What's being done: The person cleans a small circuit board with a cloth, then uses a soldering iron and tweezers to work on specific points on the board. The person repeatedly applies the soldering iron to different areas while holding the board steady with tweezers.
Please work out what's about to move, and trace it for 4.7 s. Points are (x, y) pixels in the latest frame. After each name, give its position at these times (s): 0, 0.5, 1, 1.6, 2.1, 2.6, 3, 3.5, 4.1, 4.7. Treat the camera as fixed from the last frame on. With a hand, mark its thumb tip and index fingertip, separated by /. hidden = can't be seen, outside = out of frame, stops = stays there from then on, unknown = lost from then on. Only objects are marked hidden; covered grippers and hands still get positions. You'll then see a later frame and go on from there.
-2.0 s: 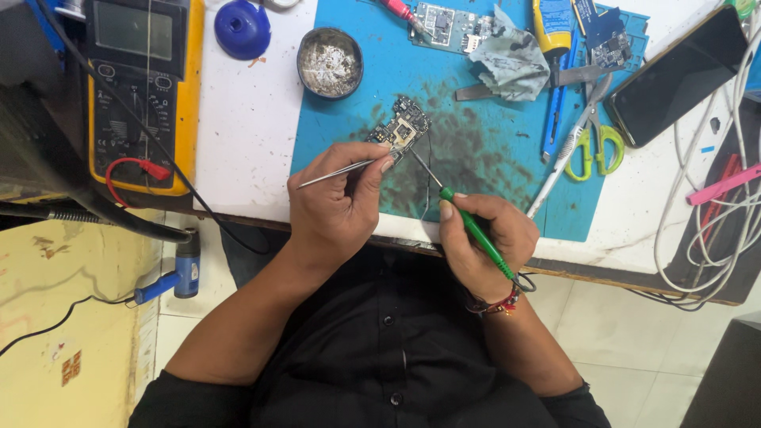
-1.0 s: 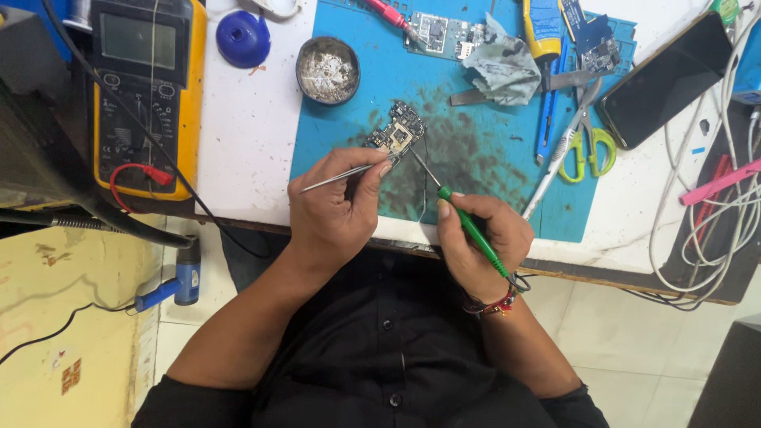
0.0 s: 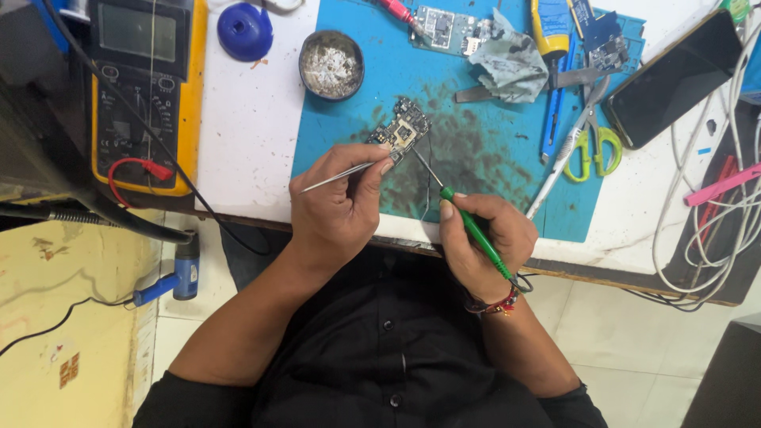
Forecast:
green-handled soldering iron: (467, 220) (468, 219) (468, 220) (464, 222) (463, 225) (467, 219) (468, 217) (461, 206) (424, 171) (424, 153)
metal tweezers: (348, 172) (347, 172) (348, 171) (347, 173) (346, 173) (346, 173) (348, 170) (308, 168) (281, 168) (282, 167)
small black circuit board: (402, 128) (402, 128) (401, 129) (401, 129) (400, 130) (401, 130) (401, 128) (403, 139) (398, 151) (392, 135)
left hand: (387, 161)/(379, 151) (387, 159)/(379, 150) (388, 160)/(379, 150) (386, 160)/(380, 151) (386, 160)/(380, 150) (386, 160)/(380, 151) (387, 160)/(378, 151) (354, 160)/(344, 140) (317, 159)/(305, 141) (319, 160)/(306, 142)
right hand: (450, 201)/(461, 199) (450, 201)/(462, 199) (448, 202)/(461, 200) (446, 203)/(458, 202) (445, 205)/(456, 203) (448, 201)/(459, 199) (449, 200)/(461, 198) (423, 198)/(444, 167) (394, 188)/(397, 145) (393, 161)/(405, 128)

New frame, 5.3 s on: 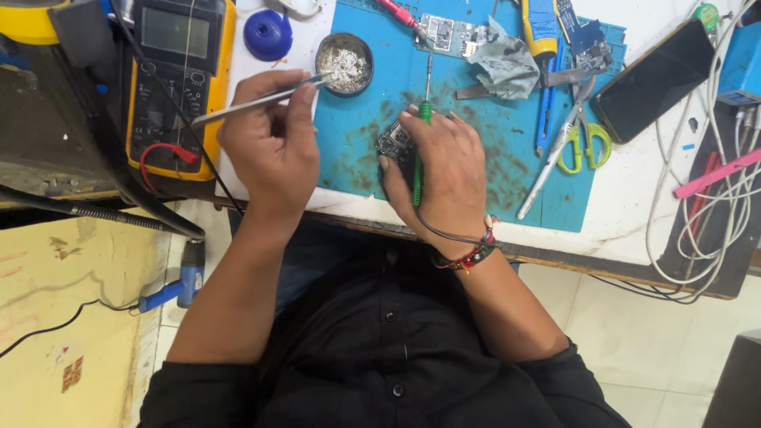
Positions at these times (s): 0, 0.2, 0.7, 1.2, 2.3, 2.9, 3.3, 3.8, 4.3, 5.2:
green-handled soldering iron: (422, 145) (427, 145) (425, 145) (426, 144) (424, 144) (428, 146) (464, 179) (475, 200) (480, 201) (468, 211)
metal tweezers: (262, 101) (278, 71) (296, 69) (286, 71) (290, 69) (287, 74) (309, 140) (361, 175) (363, 168) (336, 151)
left hand: (310, 87)/(299, 78) (327, 61)/(320, 57) (336, 60)/(329, 55) (327, 56)/(322, 54) (330, 57)/(323, 53) (325, 57)/(320, 54) (360, 124)/(355, 116) (399, 163)/(395, 155) (399, 157)/(396, 146) (380, 140)/(375, 133)
right hand: (389, 163)/(405, 115) (389, 162)/(410, 114) (386, 162)/(408, 115) (386, 162)/(408, 116) (385, 161)/(407, 117) (389, 159)/(412, 118) (447, 171)/(455, 135) (456, 192)/(471, 170) (464, 185)/(475, 175) (452, 192)/(465, 187)

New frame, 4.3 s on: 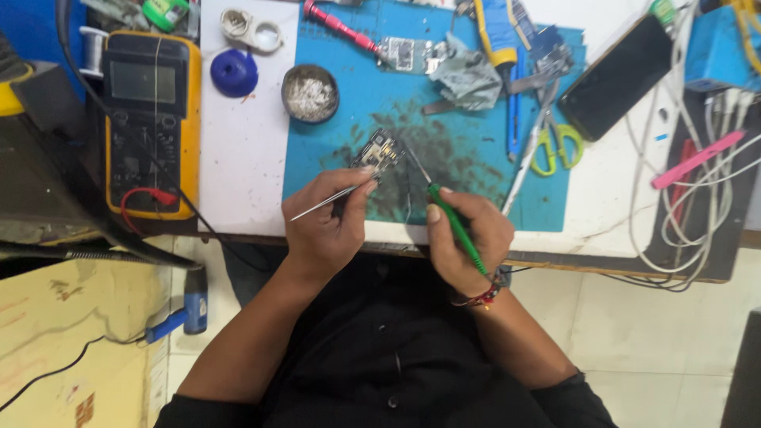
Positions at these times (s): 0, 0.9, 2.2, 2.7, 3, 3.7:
green-handled soldering iron: (452, 219) (442, 229) (419, 212) (416, 214) (418, 215) (492, 248)
metal tweezers: (333, 197) (305, 183) (300, 172) (297, 173) (298, 172) (283, 178)
left hand: (368, 183)/(364, 173) (347, 168)/(342, 162) (336, 160)/(329, 154) (335, 159)/(328, 154) (336, 159)/(329, 153) (329, 165)/(319, 146)
right hand: (436, 204)/(444, 193) (425, 211)/(437, 206) (399, 196)/(410, 192) (396, 197)/(406, 193) (397, 196)/(406, 192) (477, 220)/(481, 214)

